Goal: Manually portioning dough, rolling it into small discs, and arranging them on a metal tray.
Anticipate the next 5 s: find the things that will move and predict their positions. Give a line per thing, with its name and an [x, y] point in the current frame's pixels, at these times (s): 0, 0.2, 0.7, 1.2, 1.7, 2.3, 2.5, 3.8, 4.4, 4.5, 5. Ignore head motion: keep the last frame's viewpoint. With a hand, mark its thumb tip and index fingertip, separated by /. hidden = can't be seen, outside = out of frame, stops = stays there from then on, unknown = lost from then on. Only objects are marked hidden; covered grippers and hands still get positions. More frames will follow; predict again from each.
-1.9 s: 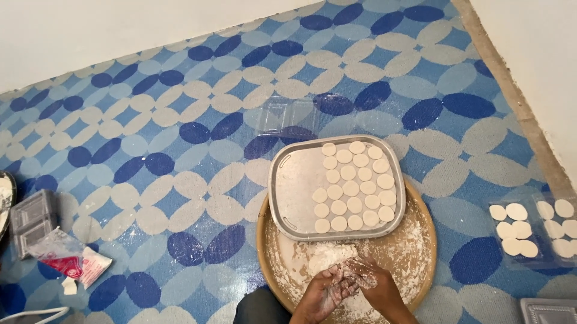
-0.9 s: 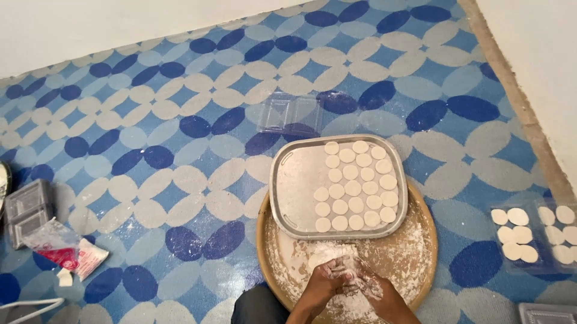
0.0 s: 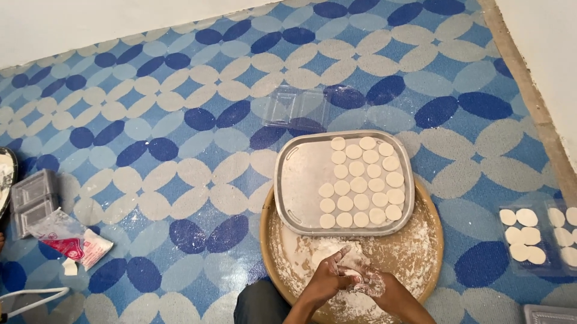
small white dough piece: [353, 276] [356, 278] [361, 270] [365, 272] [358, 269] [356, 272] [359, 274] [355, 279] [359, 271] [359, 270] [355, 276]
left hand: [355, 279]/[347, 249] [352, 280]/[344, 249] [343, 262]/[348, 251] [351, 266]/[357, 259] [357, 274]/[359, 267] [356, 278]/[362, 266] [355, 271]/[355, 275] [353, 282]/[362, 268] [357, 270]/[358, 259] [359, 272]/[360, 259] [341, 249]/[359, 253]
right hand: [363, 292]/[363, 277] [366, 292]/[367, 273] [366, 288]/[368, 263] [371, 290]/[377, 266] [368, 292]/[370, 262] [371, 289]/[364, 268] [368, 304]/[374, 278] [374, 294]/[361, 272] [387, 294]/[381, 266] [378, 296]/[372, 266] [367, 290]/[361, 269]

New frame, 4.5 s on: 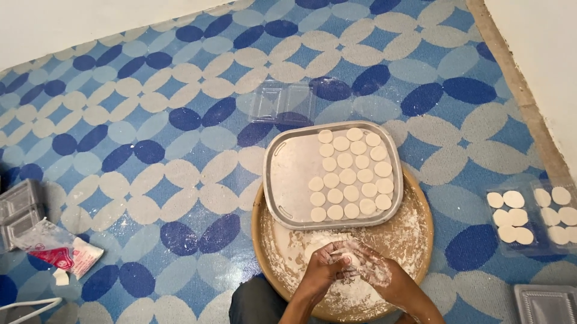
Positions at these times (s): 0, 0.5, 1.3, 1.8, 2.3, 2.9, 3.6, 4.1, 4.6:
left hand: [349, 261]/[350, 249] [330, 241]/[349, 243] [350, 262]/[347, 238] [347, 262]/[339, 239] [318, 240]/[337, 236] [339, 256]/[339, 246] [346, 262]/[338, 237] [345, 262]/[340, 242] [340, 263]/[339, 239]
right hand: [369, 284]/[362, 255] [358, 279]/[351, 259] [359, 278]/[358, 251] [366, 283]/[352, 258] [363, 282]/[353, 259] [363, 282]/[362, 254] [358, 274]/[351, 258] [354, 283]/[361, 251] [364, 279]/[359, 257]

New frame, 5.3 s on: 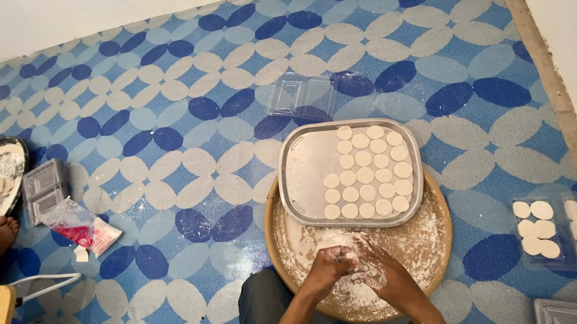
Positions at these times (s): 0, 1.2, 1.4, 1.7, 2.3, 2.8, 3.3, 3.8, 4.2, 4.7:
left hand: [355, 264]/[356, 259] [346, 260]/[357, 255] [352, 263]/[356, 254] [358, 262]/[361, 257] [360, 258]/[350, 231] [356, 272]/[352, 235] [356, 260]/[350, 233] [360, 259]/[353, 230] [356, 259]/[358, 233] [360, 263]/[355, 226]
right hand: [364, 280]/[360, 250] [376, 273]/[366, 248] [375, 277]/[367, 253] [368, 279]/[364, 251] [369, 285]/[369, 249] [369, 280]/[367, 264] [378, 288]/[369, 258] [371, 285]/[373, 244] [375, 282]/[376, 252] [367, 283]/[371, 244]

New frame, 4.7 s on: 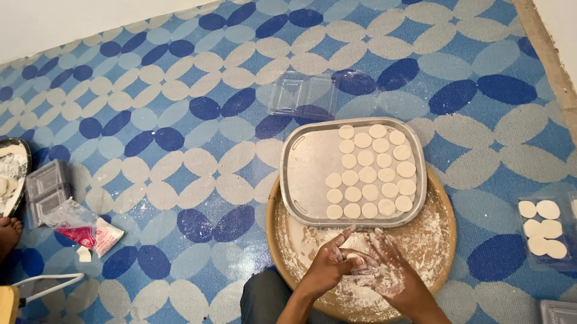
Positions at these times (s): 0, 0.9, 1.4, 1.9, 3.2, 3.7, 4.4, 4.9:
left hand: [359, 264]/[355, 226] [365, 265]/[366, 241] [357, 257]/[357, 233] [342, 242]/[357, 234] [364, 261]/[362, 243] [343, 243]/[357, 231] [318, 231]/[351, 244] [363, 250]/[357, 230]
right hand: [368, 284]/[371, 244] [375, 279]/[375, 251] [368, 283]/[364, 252] [369, 276]/[371, 250] [370, 283]/[365, 251] [375, 284]/[366, 266] [380, 283]/[383, 249] [376, 260]/[374, 232]

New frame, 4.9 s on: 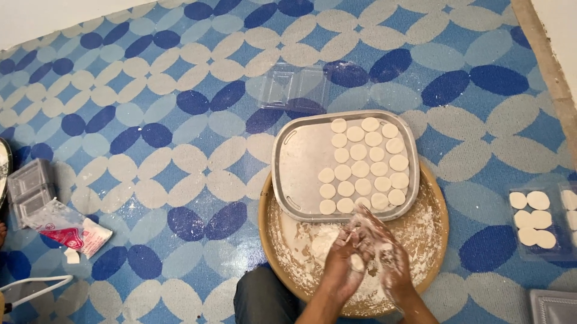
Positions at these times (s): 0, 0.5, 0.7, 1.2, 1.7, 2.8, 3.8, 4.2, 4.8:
small white dough piece: [357, 263] [365, 265] [372, 269] [378, 274] [363, 268] [361, 274] [354, 270] [357, 268] [352, 272]
left hand: [359, 245]/[353, 224] [350, 244]/[378, 243] [358, 246]/[378, 238] [371, 257]/[375, 247] [349, 239]/[370, 224] [348, 236]/[391, 232] [322, 234]/[351, 236] [332, 227]/[361, 222] [328, 230]/[358, 221]
right hand: [372, 254]/[370, 226] [371, 293]/[364, 253] [390, 284]/[383, 244] [405, 259]/[399, 227] [377, 228]/[366, 202] [389, 235]/[367, 203] [362, 255]/[358, 228] [357, 244]/[353, 213] [349, 258]/[346, 217]

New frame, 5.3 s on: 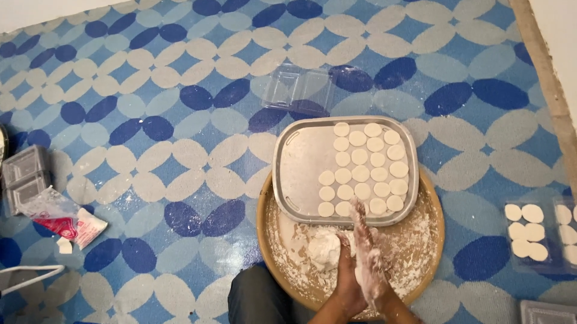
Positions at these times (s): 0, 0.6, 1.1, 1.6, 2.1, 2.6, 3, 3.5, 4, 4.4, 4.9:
small white dough piece: [358, 273] [353, 255] [349, 257] [350, 263] [348, 261] [350, 263] [350, 257] stops
left hand: [345, 245]/[367, 236] [353, 264]/[354, 251] [350, 269]/[343, 252] [350, 274]/[328, 243] [350, 270]/[337, 243] [350, 271]/[337, 244] [349, 266]/[338, 243] [350, 265]/[337, 244] [353, 268]/[341, 244] [348, 264]/[338, 241] [351, 264]/[340, 248]
right hand: [384, 233]/[348, 213] [372, 280]/[367, 252] [366, 283]/[365, 254] [353, 272]/[355, 253] [360, 272]/[360, 248] [360, 275]/[365, 249] [365, 274]/[372, 248] [359, 269]/[360, 247] [361, 263]/[364, 244] [365, 265]/[369, 244] [364, 268]/[366, 247]

